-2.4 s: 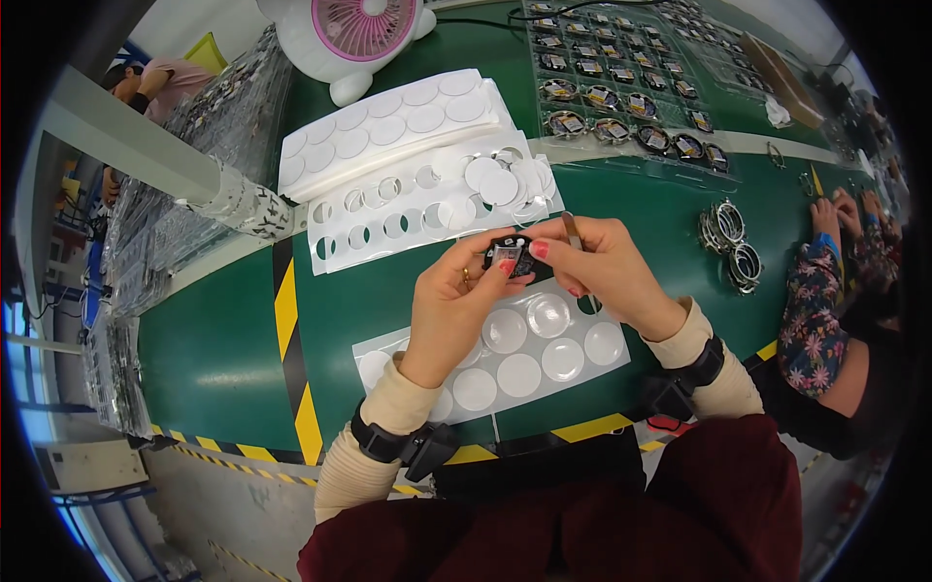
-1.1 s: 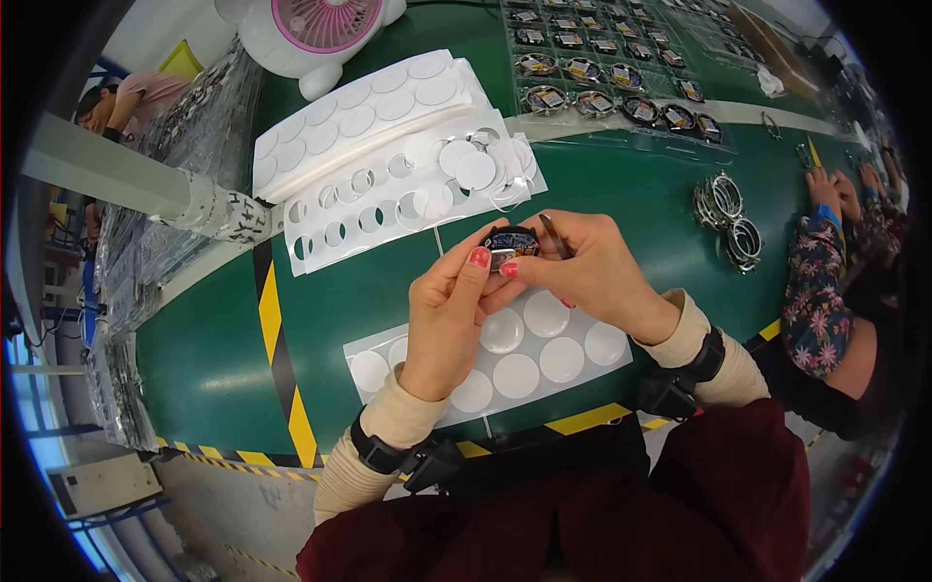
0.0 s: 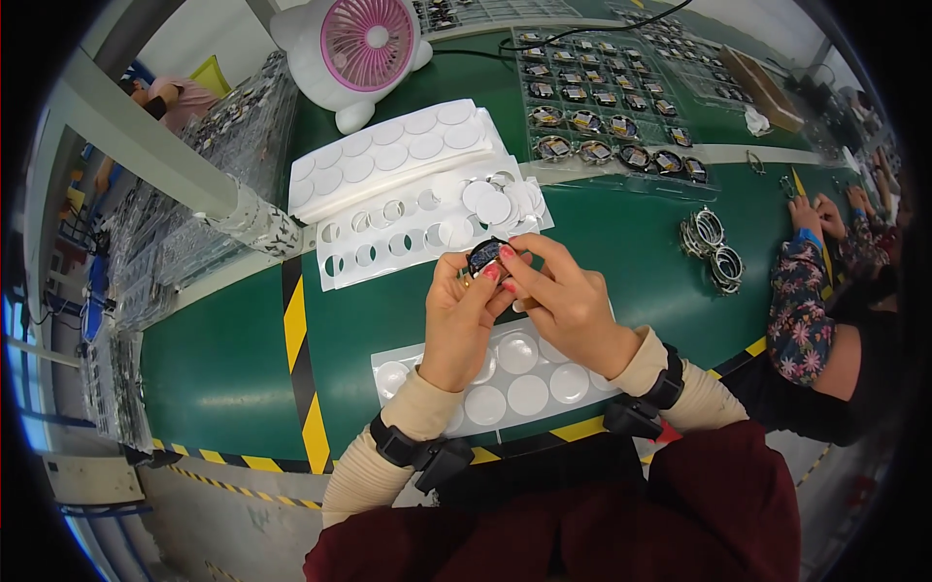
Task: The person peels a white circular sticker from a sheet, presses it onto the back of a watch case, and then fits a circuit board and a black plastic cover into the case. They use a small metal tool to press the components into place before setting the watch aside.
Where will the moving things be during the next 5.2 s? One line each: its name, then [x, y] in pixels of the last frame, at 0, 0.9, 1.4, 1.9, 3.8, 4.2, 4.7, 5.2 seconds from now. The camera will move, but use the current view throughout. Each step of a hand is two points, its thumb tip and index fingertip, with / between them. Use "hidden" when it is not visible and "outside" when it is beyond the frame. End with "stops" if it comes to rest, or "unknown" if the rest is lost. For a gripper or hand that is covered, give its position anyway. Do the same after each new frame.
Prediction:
black round watch module: [491, 260] [482, 284] [435, 264] [437, 258] [393, 251] [497, 317] [522, 336] [450, 272]
silver watch case ring: hidden [705, 218] [454, 247] [458, 247] [395, 222] [525, 317] [550, 344] [446, 236]
sheet of white round stickers: [502, 377] [502, 377] [502, 377] [502, 377] [502, 377] [458, 335] [476, 359] [458, 347]
left hand: [489, 272]/[486, 255] [480, 279]/[495, 245] [443, 261]/[453, 209] [450, 264]/[449, 212] [383, 224]/[402, 207] [506, 301]/[525, 283] [536, 339]/[558, 319] [417, 240]/[461, 227]
right hand: [527, 285]/[508, 260] [703, 245]/[702, 231] [470, 253]/[460, 248] [460, 242]/[460, 250] [492, 164]/[491, 158] [531, 221]/[527, 209] [463, 174]/[461, 169] [466, 265]/[461, 224]

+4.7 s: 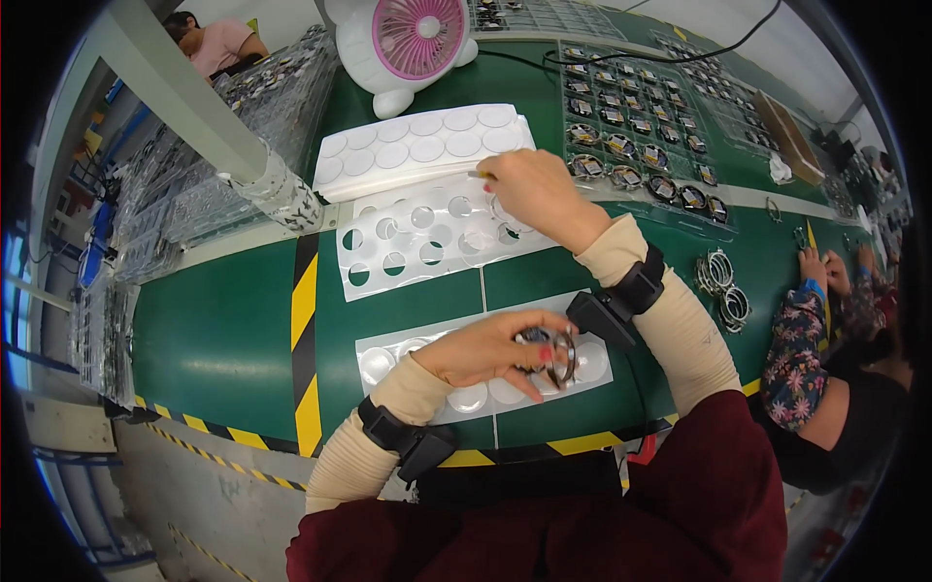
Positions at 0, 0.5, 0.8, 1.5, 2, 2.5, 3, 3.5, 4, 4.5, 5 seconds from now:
black round watch module: [534, 346] [474, 273] [493, 286] [476, 255] [494, 265] [495, 269] [498, 272] [498, 272] [491, 273] [487, 268] [492, 260]
silver watch case ring: [561, 358] [476, 237] [495, 242] [514, 245] [498, 266] [496, 273] [497, 274] [495, 272] [489, 274] [485, 268] [490, 255]
metal tweezers: hidden hidden hidden hidden [520, 276] [520, 274] [525, 275] [529, 277] [524, 280] [515, 278] [549, 258]
left hand: [550, 352]/[571, 335] [446, 236]/[492, 230] [472, 241]/[511, 241] [477, 258]/[484, 242] [495, 264]/[505, 245] [493, 270]/[504, 255] [493, 270]/[500, 258] [489, 270]/[496, 255] [482, 266]/[492, 251] [478, 259]/[480, 233] [490, 266]/[485, 228]
right hand: [497, 178]/[494, 172] [491, 269]/[494, 228] [493, 268]/[496, 215] [522, 275]/[512, 211] [518, 288]/[499, 236] [515, 295]/[496, 242] [512, 303]/[491, 244] [511, 302]/[494, 244] [500, 306]/[491, 245] [497, 294]/[494, 239] [515, 251]/[507, 223]

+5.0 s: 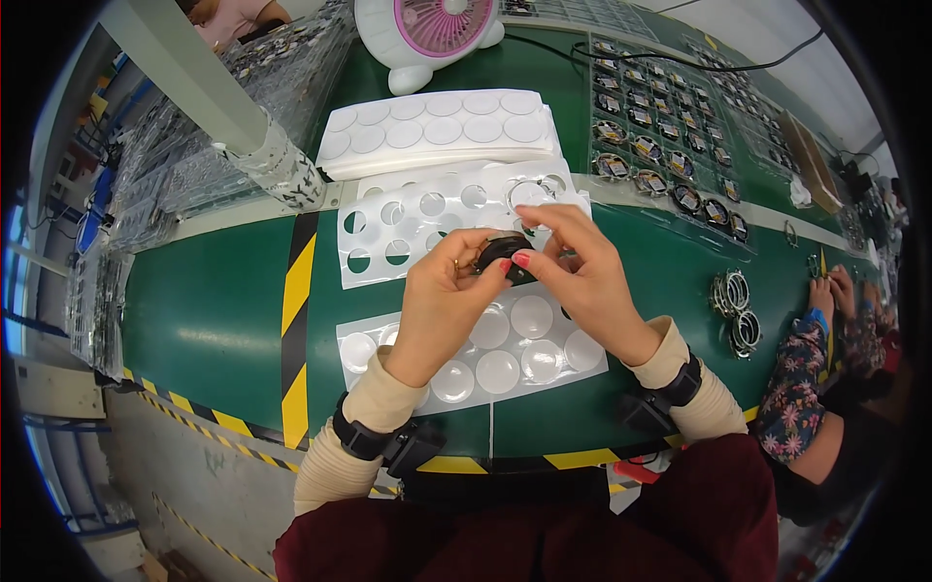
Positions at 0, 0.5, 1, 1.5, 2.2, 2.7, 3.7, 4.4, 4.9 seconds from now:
black round watch module: [505, 259] [514, 258] [514, 263] [516, 272] [508, 264] [515, 252] [505, 269] [530, 246] [721, 175]
black round watch module: [730, 188] [730, 188] [730, 188] [730, 188] [730, 188] [730, 188] [730, 188] [730, 188] [696, 201]
silver watch case ring: [504, 253] [511, 253] [511, 258] [515, 266] [506, 258] [513, 249] [505, 269] [530, 246] [721, 175]
left hand: [503, 266]/[500, 223] [506, 267]/[506, 222] [515, 278]/[516, 236] [515, 288]/[514, 246] [496, 269]/[496, 234] [513, 276]/[497, 213] [501, 284]/[517, 227] [513, 270]/[523, 226] [530, 291]/[549, 274]
right hand: [531, 252]/[525, 221] [533, 249]/[520, 232] [531, 255]/[526, 247] [525, 264]/[524, 257] [525, 252]/[516, 234] [539, 236]/[531, 227] [528, 272]/[514, 238] [539, 247]/[536, 220] [719, 164]/[718, 158]

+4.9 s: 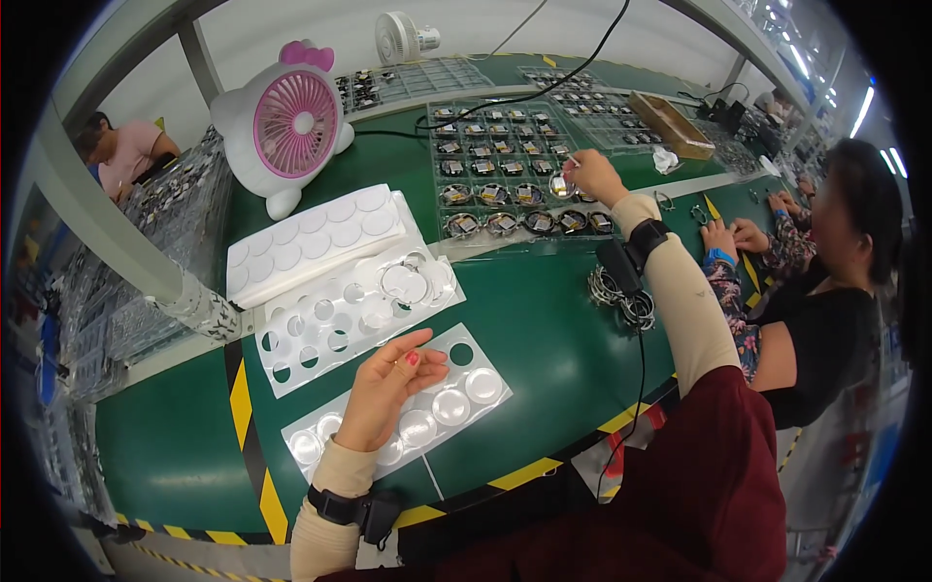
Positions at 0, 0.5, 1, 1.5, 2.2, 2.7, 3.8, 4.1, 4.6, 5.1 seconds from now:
black round watch module: [548, 219] [506, 254] [455, 297] [398, 359] [352, 342] [352, 346] [323, 342] [314, 343] [331, 345] [351, 345]
silver watch case ring: hidden hidden hidden [608, 276] [361, 329] [370, 326] [329, 313] [314, 312] [331, 303] [365, 296]
left hand: [415, 354]/[429, 334] [414, 353]/[429, 334] [414, 356]/[431, 330] [403, 351]/[417, 331] [364, 344]/[364, 303] [360, 341]/[362, 301] [296, 318]/[316, 297] [277, 316]/[300, 298] [298, 316]/[326, 303] [339, 318]/[356, 305]
right hand: [568, 174]/[566, 168] [581, 192]/[589, 184] [465, 301]/[462, 285] [615, 296]/[621, 283] [391, 352]/[380, 342] [385, 345]/[378, 334] [385, 258]/[392, 252] [381, 262]/[388, 258] [348, 316]/[338, 280] [357, 302]/[348, 263]

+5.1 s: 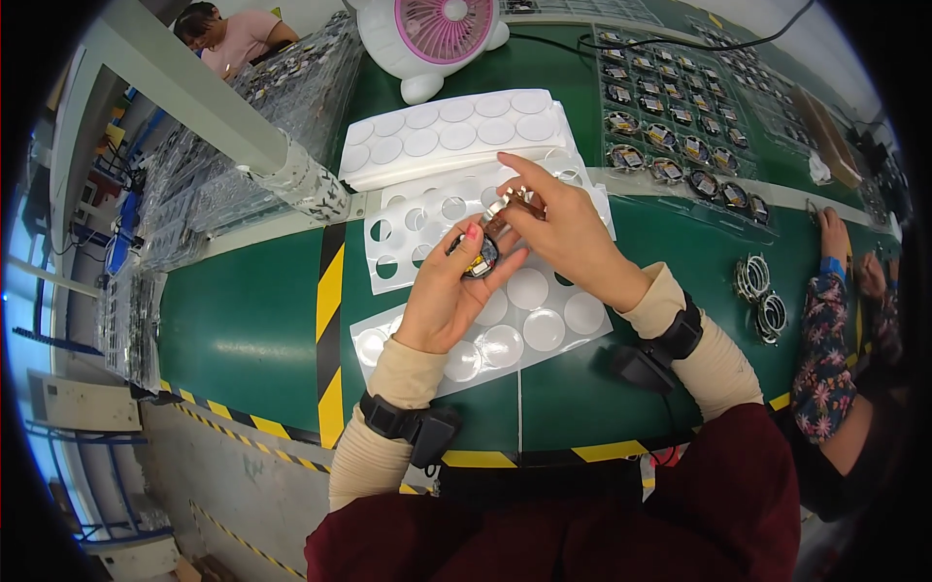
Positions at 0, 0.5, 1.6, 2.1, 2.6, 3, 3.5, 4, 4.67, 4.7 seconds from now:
black round watch module: [478, 258] [491, 260] [499, 237] [507, 260] stops
silver watch case ring: [510, 207] [518, 185] [542, 213] [509, 263] stops
left hand: [473, 224]/[494, 214] [500, 243]/[506, 225] [480, 244]/[498, 211] [500, 254]/[500, 241] stops
right hand: [500, 212]/[497, 165] [504, 210]/[506, 169] [543, 241]/[539, 171] [519, 287]/[506, 227] [517, 294]/[506, 226] [517, 297]/[508, 231] [514, 296]/[508, 232] [512, 299]/[511, 232] stops

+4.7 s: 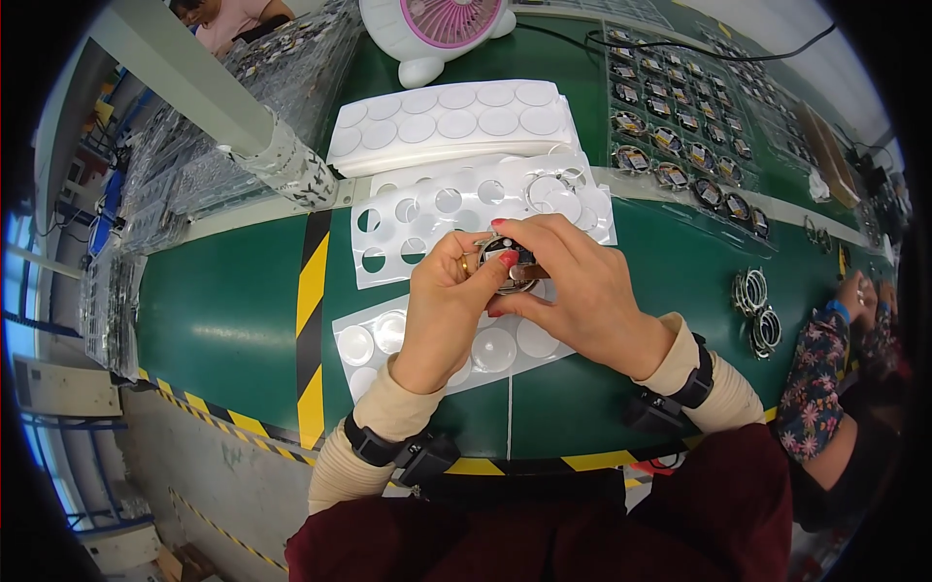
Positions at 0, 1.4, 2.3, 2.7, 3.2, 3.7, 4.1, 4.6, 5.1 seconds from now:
black round watch module: [507, 265] [505, 268] [522, 272] [512, 258] [511, 252] [509, 240] [515, 241] [503, 256] [508, 267]
silver watch case ring: [505, 266] [503, 266] [521, 269] [511, 251] [508, 247] [506, 237] [512, 239] [503, 256] [508, 267]
metal tweezers: [534, 272] hidden [577, 249] [582, 256] [572, 234] [575, 247] [579, 263] [566, 256] [564, 258]
left hand: [495, 255]/[498, 241] [494, 235]/[515, 225] [530, 288]/[525, 232] [521, 269]/[514, 217] [521, 262]/[505, 216] [517, 265]/[501, 208] [520, 267]/[506, 211] [499, 258]/[504, 210] [508, 275]/[513, 214]
right hand: [505, 304]/[507, 233] [525, 272]/[519, 243] [535, 275]/[525, 253] [531, 261]/[521, 243] [528, 252]/[518, 234] [541, 229]/[526, 214] [542, 240]/[526, 237] [533, 259]/[515, 225] [529, 268]/[506, 233]

